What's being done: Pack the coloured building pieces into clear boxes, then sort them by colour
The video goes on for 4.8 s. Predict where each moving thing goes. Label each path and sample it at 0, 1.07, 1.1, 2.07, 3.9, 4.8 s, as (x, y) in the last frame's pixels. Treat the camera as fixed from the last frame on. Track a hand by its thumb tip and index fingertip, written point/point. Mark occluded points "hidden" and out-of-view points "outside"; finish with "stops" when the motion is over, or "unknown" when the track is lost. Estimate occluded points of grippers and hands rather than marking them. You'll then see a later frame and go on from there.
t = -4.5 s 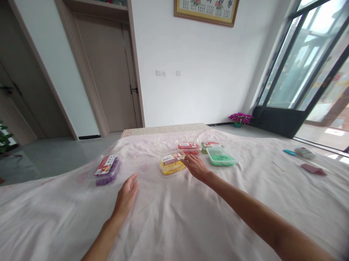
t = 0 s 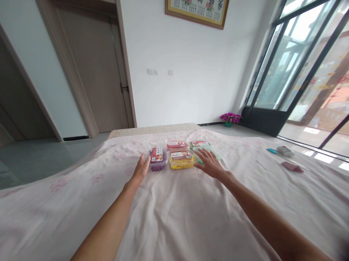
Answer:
left hand: (149, 158)/(145, 153) (54, 248)/(56, 229) (54, 248)/(56, 229) (36, 255)/(44, 242) (23, 260)/(32, 243) (22, 260)/(32, 244)
right hand: (195, 164)/(195, 152) (197, 190)/(194, 180) stops

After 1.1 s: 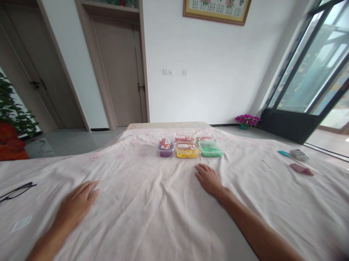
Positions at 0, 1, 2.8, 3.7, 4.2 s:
left hand: (96, 191)/(96, 183) (87, 192)/(90, 188) (80, 193)/(83, 187) (81, 192)/(84, 187) (87, 190)/(90, 183)

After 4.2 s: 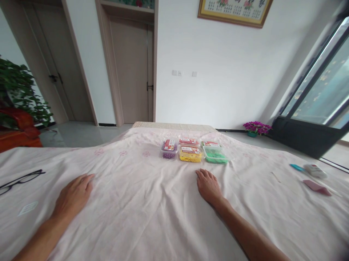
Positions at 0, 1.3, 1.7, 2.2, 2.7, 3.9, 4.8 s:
clear lidded box for purple pieces: (170, 149) (170, 149) (170, 149) (168, 147) (151, 158) (140, 174) (148, 172)
left hand: (89, 183)/(93, 176) (105, 163)/(105, 157) (108, 159)/(105, 156) (108, 160)/(107, 156) (115, 156)/(119, 153) (132, 156)/(135, 155) (136, 155)/(142, 155)
right hand: (200, 178)/(196, 172) (198, 177)/(196, 171) (191, 170)/(188, 169) (172, 153)/(171, 152) (152, 166)/(152, 163) (148, 167)/(149, 159) (158, 161)/(161, 154)

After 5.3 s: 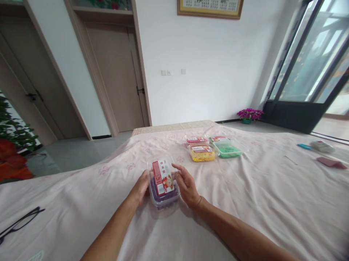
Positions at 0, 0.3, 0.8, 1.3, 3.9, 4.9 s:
clear lidded box for purple pieces: (162, 183) (155, 178) (160, 171) (150, 166) (9, 244) (9, 244)
bunch of purple building pieces: hidden (148, 180) (156, 195) (161, 200) (157, 207) (168, 196)
right hand: (177, 174)/(173, 165) (186, 166)/(183, 158) (188, 166)/(185, 159) (185, 165)/(185, 154) (162, 193)/(160, 173) (189, 159)/(188, 156)

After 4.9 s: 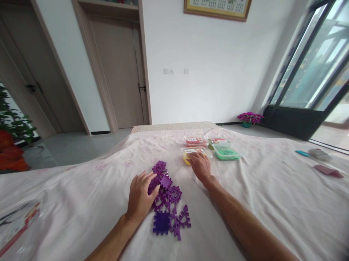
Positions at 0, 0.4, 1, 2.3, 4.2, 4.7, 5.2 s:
clear lidded box for yellow pieces: (195, 156) (153, 171) (154, 177) (146, 166) outside (7, 231) (7, 231)
bunch of purple building pieces: (166, 196) (155, 203) stops
bunch of yellow snowflake pieces: hidden (152, 174) (157, 178) (170, 184) stops
left hand: (158, 185)/(157, 175) (161, 178)/(142, 163) (157, 181)/(154, 166) (143, 179)/(128, 160) outside unknown
right hand: (188, 159)/(186, 156) (162, 176)/(157, 171) (156, 170)/(154, 158) (204, 151)/(199, 145) (177, 170)/(175, 167) (191, 162)/(189, 156) (221, 156)/(221, 149)

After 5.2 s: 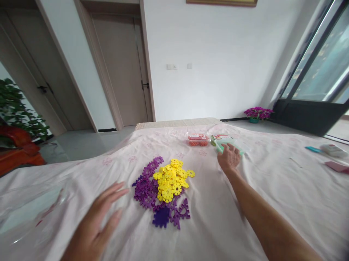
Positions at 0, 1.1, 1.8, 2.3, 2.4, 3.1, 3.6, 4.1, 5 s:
clear box of mint-green pieces: (228, 147) (227, 148) (227, 148) (227, 148) (227, 148) (227, 148) (227, 148) (227, 148) (198, 154)
bunch of purple building pieces: (155, 196) (155, 196) (155, 196) (155, 196) (155, 196) (168, 198) (151, 199) (167, 189) (169, 186)
bunch of yellow snowflake pieces: (172, 180) (173, 175) (163, 182) (162, 183) (166, 181) (164, 183) (162, 188) (166, 173) (174, 173)
left hand: (131, 215)/(135, 198) (168, 185)/(172, 182) (151, 174)/(153, 170) (155, 202)/(160, 180) (156, 191)/(162, 181) (161, 183)/(164, 175) (150, 177)/(151, 168) (156, 161)/(159, 155) (176, 179)/(167, 159)
right hand: (222, 153)/(222, 145) (225, 157)/(224, 149) (179, 171)/(179, 157) (175, 175)/(170, 170) (174, 172)/(171, 168) (169, 188)/(165, 175) (167, 228)/(156, 184) (170, 167)/(170, 157) (201, 150)/(198, 149)

